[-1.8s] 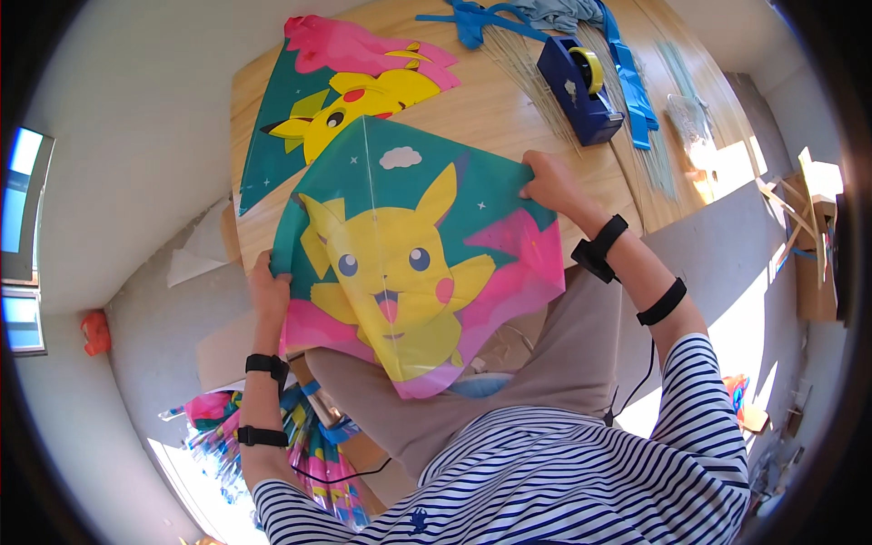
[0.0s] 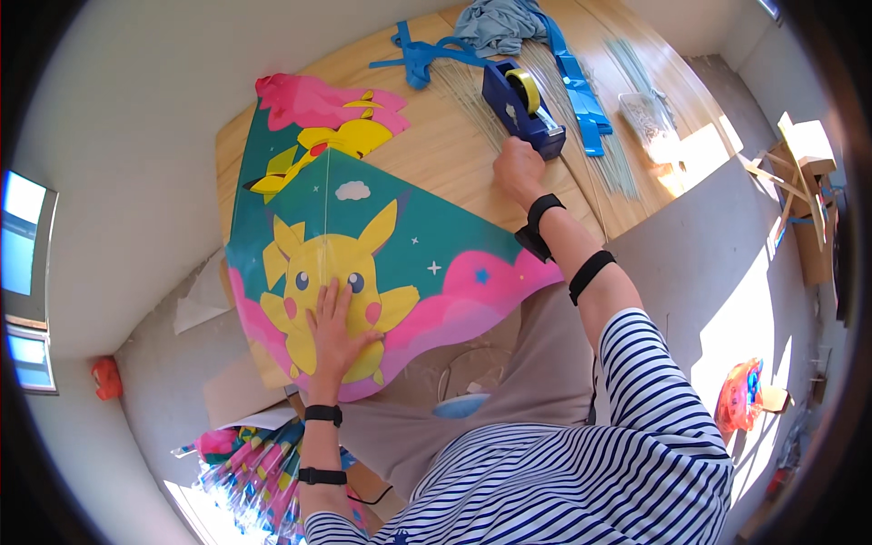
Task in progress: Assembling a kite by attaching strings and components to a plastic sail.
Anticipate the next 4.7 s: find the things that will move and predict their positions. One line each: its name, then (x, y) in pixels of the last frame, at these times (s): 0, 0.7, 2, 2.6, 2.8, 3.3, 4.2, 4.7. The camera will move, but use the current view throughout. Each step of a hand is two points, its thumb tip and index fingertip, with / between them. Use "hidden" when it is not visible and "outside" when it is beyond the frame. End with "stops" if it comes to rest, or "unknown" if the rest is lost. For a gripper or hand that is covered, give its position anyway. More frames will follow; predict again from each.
Pikachu kite sail: (357, 266) (358, 270) (364, 278) (369, 275) (370, 275) (381, 274) stops
thin white rod with connector: hidden (479, 168) (444, 226) (464, 224) (464, 225) (470, 220) (451, 209) (458, 212)
left hand: (382, 336)/(348, 287) (381, 332)/(346, 285) (427, 219)/(428, 210) (442, 219)/(441, 212) (446, 219)/(445, 211) (452, 216)/(451, 210) (441, 206)/(442, 203) (450, 209)/(450, 205)
right hand: (505, 158)/(508, 155) (523, 217)/(525, 225) (523, 262)/(525, 267) (543, 261)/(545, 270) (541, 260)/(544, 265) (558, 250)/(560, 250) (483, 295)/(485, 259) (484, 295)/(484, 258)

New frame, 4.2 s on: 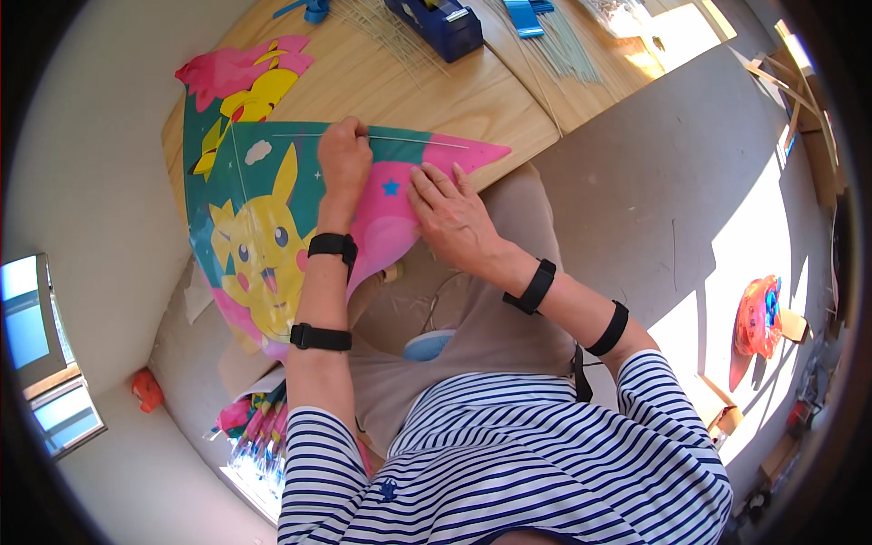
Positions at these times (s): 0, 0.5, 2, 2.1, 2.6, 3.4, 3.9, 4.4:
right hand: (421, 226)/(413, 185) (422, 226)/(412, 185) (416, 220)/(428, 160) unknown

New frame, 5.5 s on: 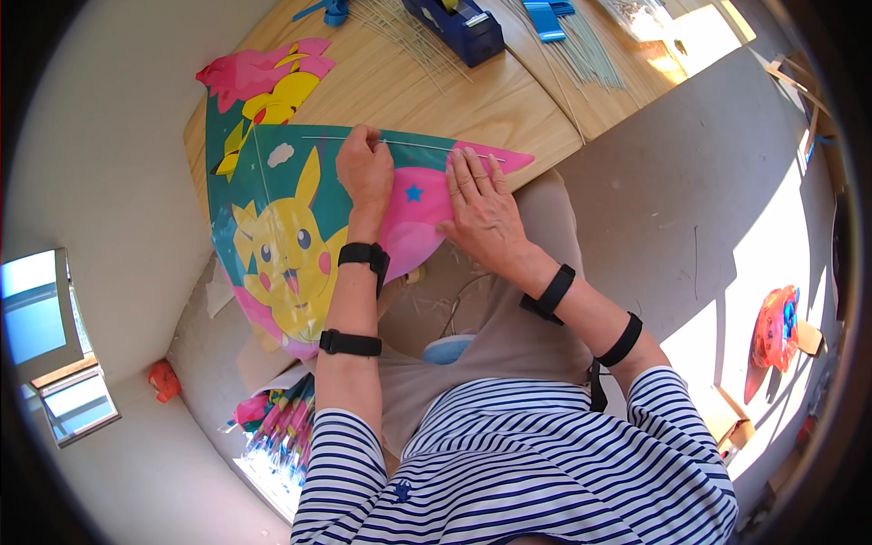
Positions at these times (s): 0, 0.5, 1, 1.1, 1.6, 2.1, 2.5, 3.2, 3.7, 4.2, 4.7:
thin white rod: hidden hidden hidden hidden hidden hidden hidden hidden hidden (365, 99) (315, 244)
left hand: (378, 145)/(377, 138) (379, 142)/(378, 136) (378, 143)/(377, 136) (378, 142)/(377, 137) (378, 141)/(377, 136) (378, 141)/(376, 136) (373, 144)/(371, 138) (378, 170)/(373, 167) (408, 245)/(404, 243) (367, 227)/(362, 214) (350, 256)/(348, 247)

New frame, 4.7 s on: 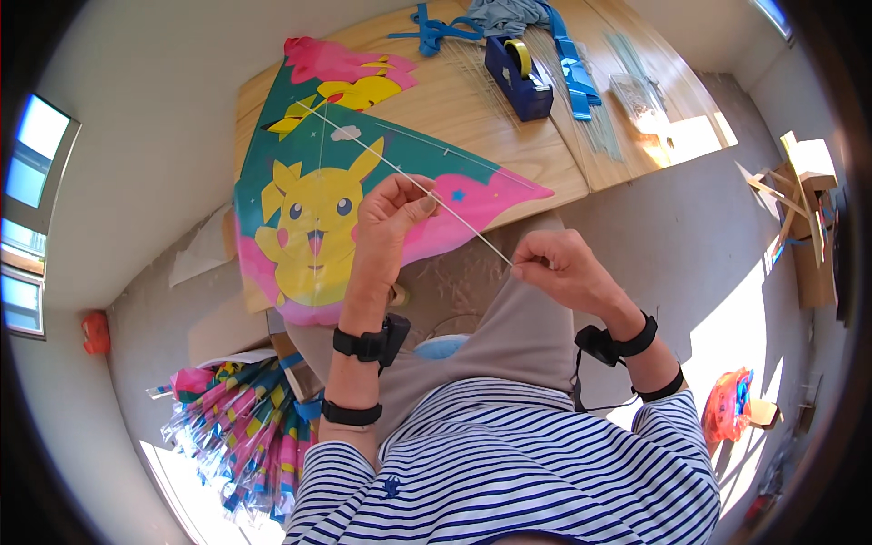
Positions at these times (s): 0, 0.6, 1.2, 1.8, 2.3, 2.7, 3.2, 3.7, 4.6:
thin white rod: (409, 178) (401, 204) (387, 241) (447, 209) (585, 201) (578, 203) (483, 130) (538, 152) hidden
strip of clear tape: hidden hidden (532, 84) (554, 109) (609, 207) (610, 229) (576, 217) (574, 199) (577, 215)
left hand: (431, 198)/(431, 192) (387, 198)/(386, 200) (362, 229)/(361, 229) (434, 196)/(434, 196) (572, 172)/(571, 174) (566, 172)/(565, 176) (476, 115)/(475, 118) (515, 97)/(508, 97) (536, 114)/(524, 110)
right hand: (520, 270)/(527, 268) (518, 269)/(522, 268) (538, 85)/(542, 91) (581, 127)/(581, 127) (648, 307)/(644, 314) (640, 308)/(636, 316) (619, 316)/(620, 317) (609, 318)/(610, 316) (605, 317)/(609, 313)

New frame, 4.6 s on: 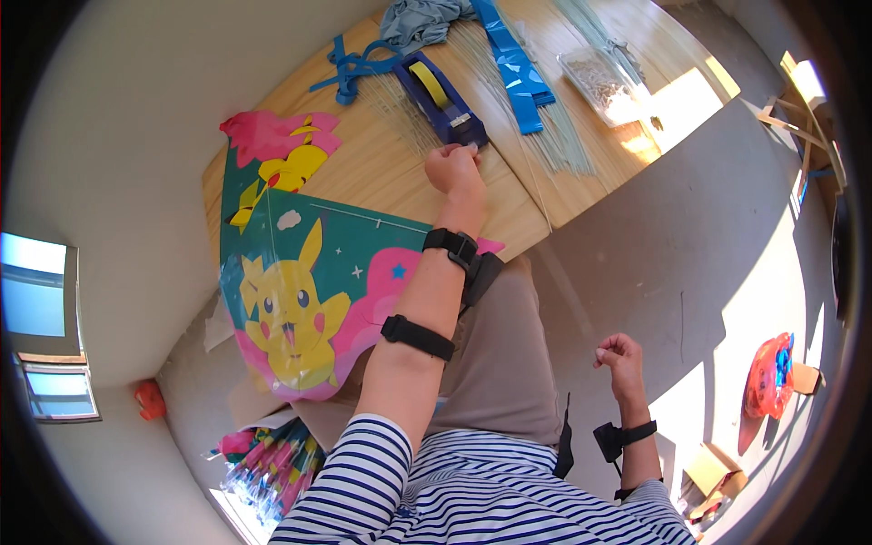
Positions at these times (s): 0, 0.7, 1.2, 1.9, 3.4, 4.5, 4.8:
strip of clear tape: (545, 252) (528, 293) (407, 325) (382, 340) (376, 216) (381, 216) (383, 214)
left hand: (472, 141)/(457, 141) (406, 193)/(402, 187) (231, 299)/(225, 293) (226, 333)/(218, 326) (262, 201)/(258, 199) (281, 198)/(277, 197) (280, 196)/(276, 195)
right hand: (599, 352)/(602, 348) (602, 366)/(605, 360) (575, 341)/(580, 341) (568, 331)/(572, 332) (493, 238)/(502, 234) (498, 240)/(509, 239) (500, 237)/(513, 235)

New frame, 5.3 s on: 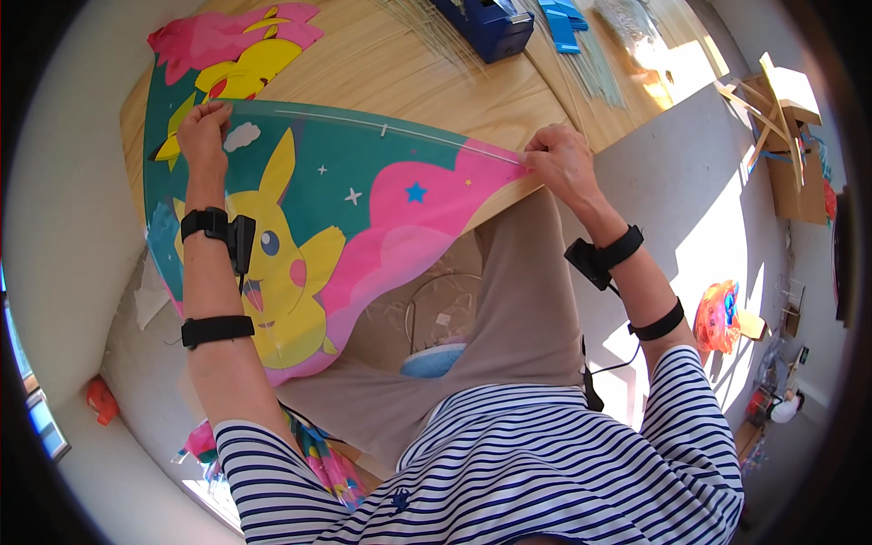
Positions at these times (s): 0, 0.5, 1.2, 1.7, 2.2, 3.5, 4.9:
left hand: (228, 104)/(222, 104) (229, 107)/(222, 106) (207, 104)/(200, 97) (197, 108)/(191, 105) (215, 102)/(208, 99) (246, 107)/(243, 104) (255, 107)/(250, 105)
right hand: (525, 156)/(531, 155) (532, 158)/(537, 155) (560, 168)/(563, 164) (565, 175)/(569, 177) (540, 164)/(546, 156) stops

